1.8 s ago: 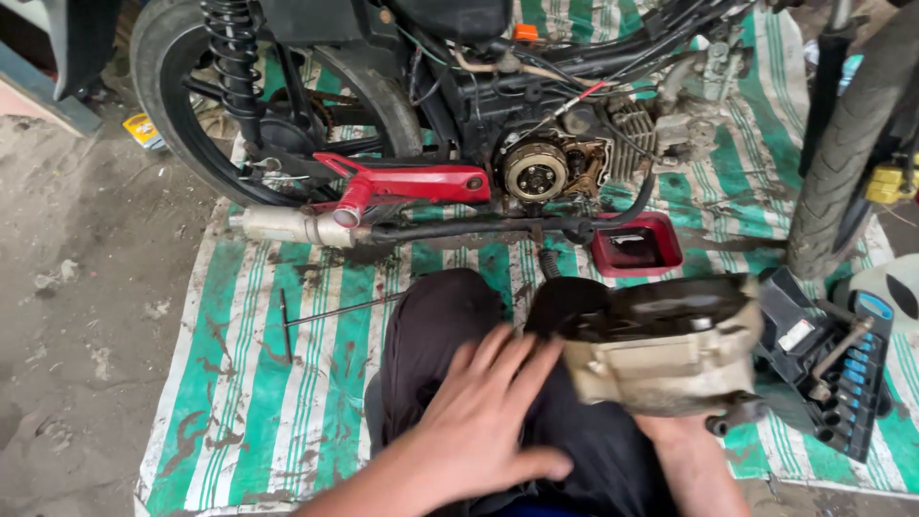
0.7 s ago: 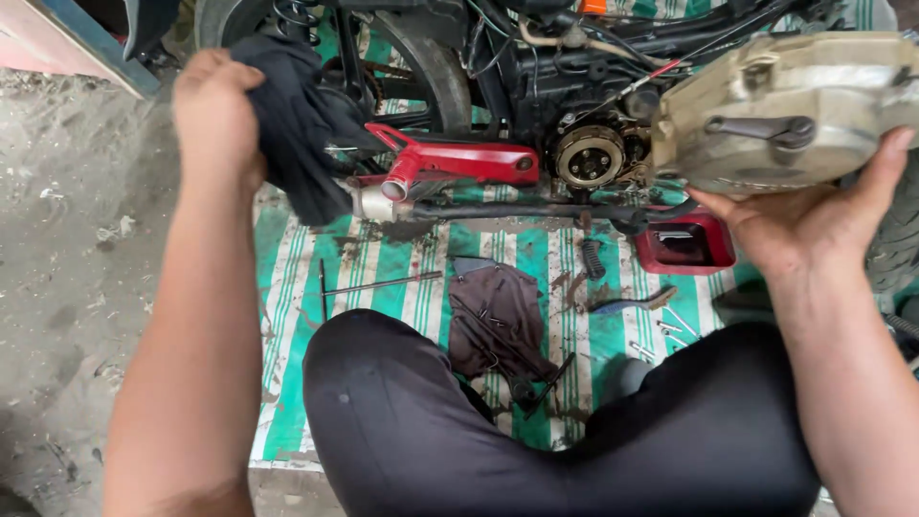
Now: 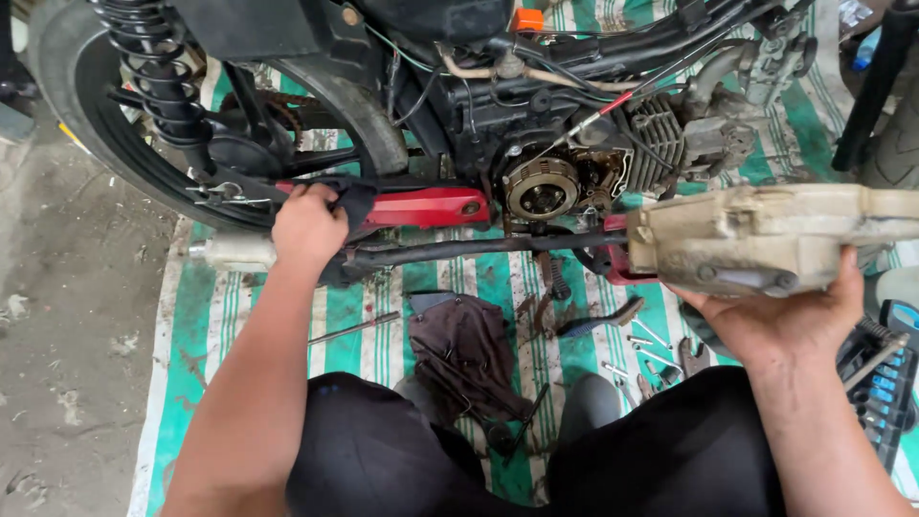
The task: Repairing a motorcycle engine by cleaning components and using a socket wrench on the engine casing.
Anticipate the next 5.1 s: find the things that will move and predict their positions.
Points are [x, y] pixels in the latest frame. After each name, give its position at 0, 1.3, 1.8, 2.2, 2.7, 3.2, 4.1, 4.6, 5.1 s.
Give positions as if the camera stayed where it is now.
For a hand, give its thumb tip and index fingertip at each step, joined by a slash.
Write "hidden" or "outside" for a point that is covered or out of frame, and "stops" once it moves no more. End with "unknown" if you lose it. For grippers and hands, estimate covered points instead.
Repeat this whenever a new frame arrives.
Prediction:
beige metal engine cover: [768, 238] [829, 219] [829, 216] [810, 225] [799, 221] [794, 222] stops
left hand: [338, 214]/[333, 202] [421, 258]/[419, 234] [500, 261]/[502, 251] [508, 256]/[509, 250] [512, 258]/[512, 250] [517, 257]/[518, 246] [505, 268]/[515, 255] [514, 256]/[512, 251] [515, 258]/[516, 251]
right hand: [847, 252]/[755, 196] [888, 269]/[832, 224] [888, 262]/[833, 216] [867, 268]/[814, 228] [851, 265]/[806, 229] [847, 266]/[797, 234] [848, 272]/[803, 240] [860, 269]/[796, 237] [855, 260]/[796, 226]

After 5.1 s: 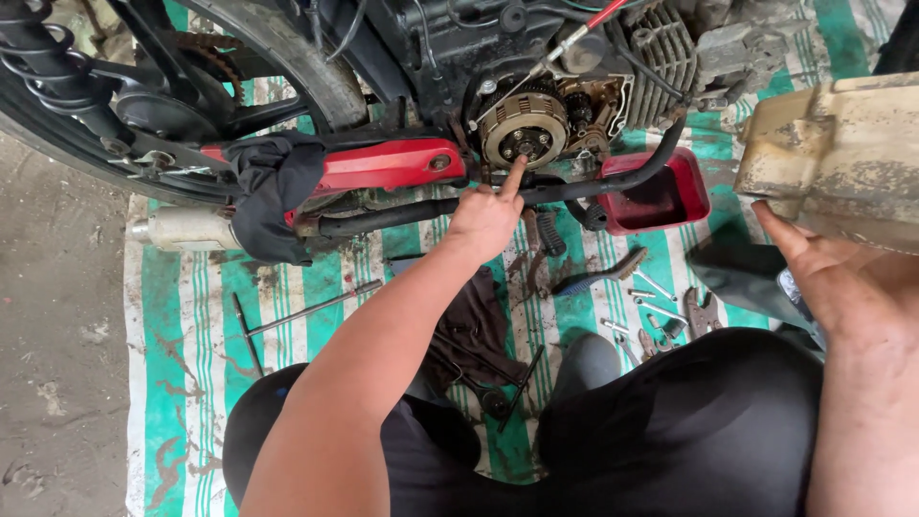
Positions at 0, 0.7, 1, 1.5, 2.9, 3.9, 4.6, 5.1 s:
beige metal engine cover: [836, 158] [851, 147] [740, 151] [662, 178] [749, 351] [829, 365] [720, 216] [606, 142]
left hand: [499, 209]/[499, 200] [509, 206]/[492, 209] [579, 248]/[523, 134] [608, 269]/[522, 113] [533, 363]/[544, 409] outside/[529, 481] [595, 318]/[515, 272] [547, 201]/[497, 176]
right hand: [913, 199]/[837, 157] outside/[844, 120] [842, 162]/[734, 122] [729, 179]/[655, 158] [811, 501]/outside outside [801, 233]/[883, 142] [664, 154]/[701, 112]

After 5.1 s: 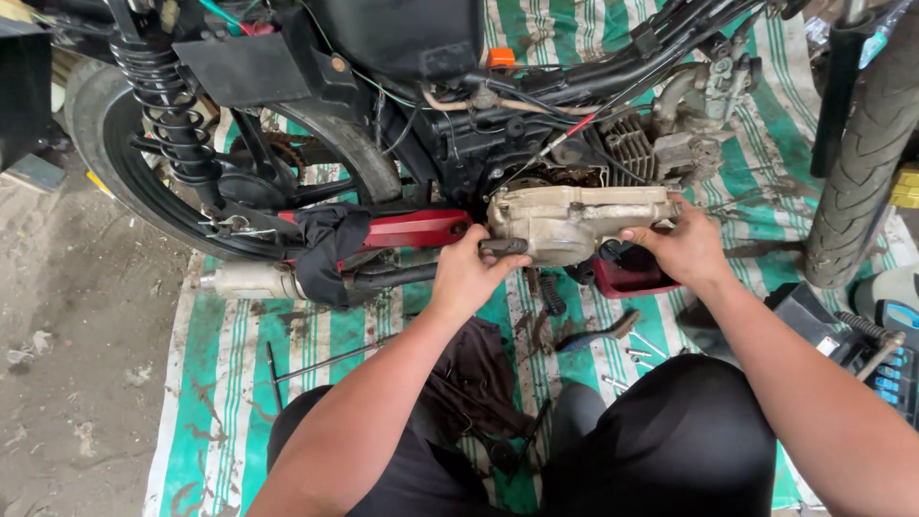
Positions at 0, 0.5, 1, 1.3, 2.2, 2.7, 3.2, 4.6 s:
beige metal engine cover: [577, 223] [573, 219] [564, 215] [566, 219] [634, 233] [627, 235] [623, 238] [558, 225]
left hand: [532, 262]/[495, 244] [535, 256]/[501, 255] [523, 237]/[490, 242] [528, 242]/[495, 244] [554, 254]/[538, 229] [557, 264]/[531, 250] [552, 266]/[525, 253] [510, 236]/[480, 245]
right hand: [623, 234]/[649, 205] [614, 224]/[635, 200] [608, 215]/[631, 216] [611, 221]/[634, 227] [685, 277]/[733, 263] [684, 278]/[726, 256] [677, 277]/[714, 253] [596, 230]/[629, 242]

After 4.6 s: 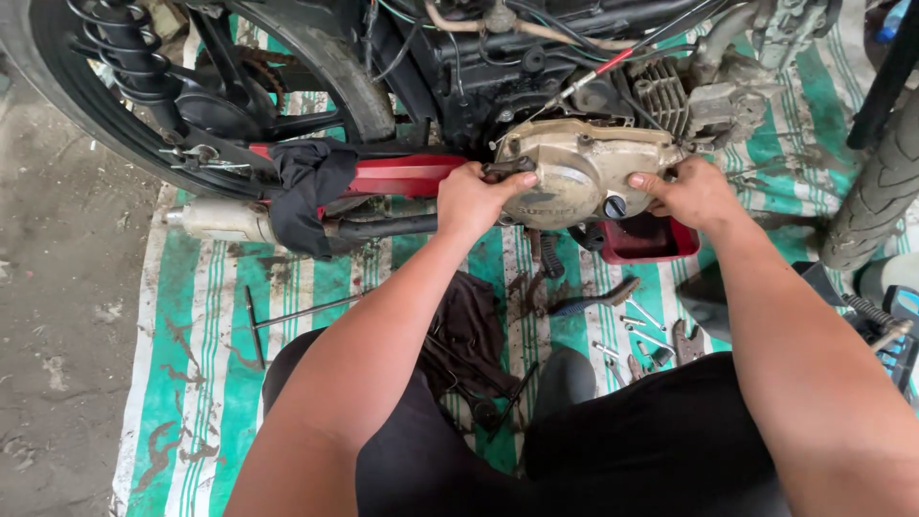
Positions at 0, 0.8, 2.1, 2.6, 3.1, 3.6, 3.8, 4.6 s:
beige metal engine cover: [586, 172] [572, 167] [601, 163] [583, 165] [575, 160] [569, 163] [572, 163] [596, 172]
left hand: [536, 182]/[498, 190] [529, 190]/[490, 200] [556, 170]/[515, 183] [528, 179]/[496, 200] [511, 171]/[483, 194] [506, 183]/[483, 203] [513, 184]/[489, 199] [545, 185]/[512, 204]
right hand: [626, 180]/[658, 197] [628, 176]/[651, 167] [670, 168]/[676, 175] [647, 167]/[658, 163] [626, 160]/[663, 162] [624, 162]/[664, 152] [627, 166]/[668, 134] [655, 186]/[656, 161]

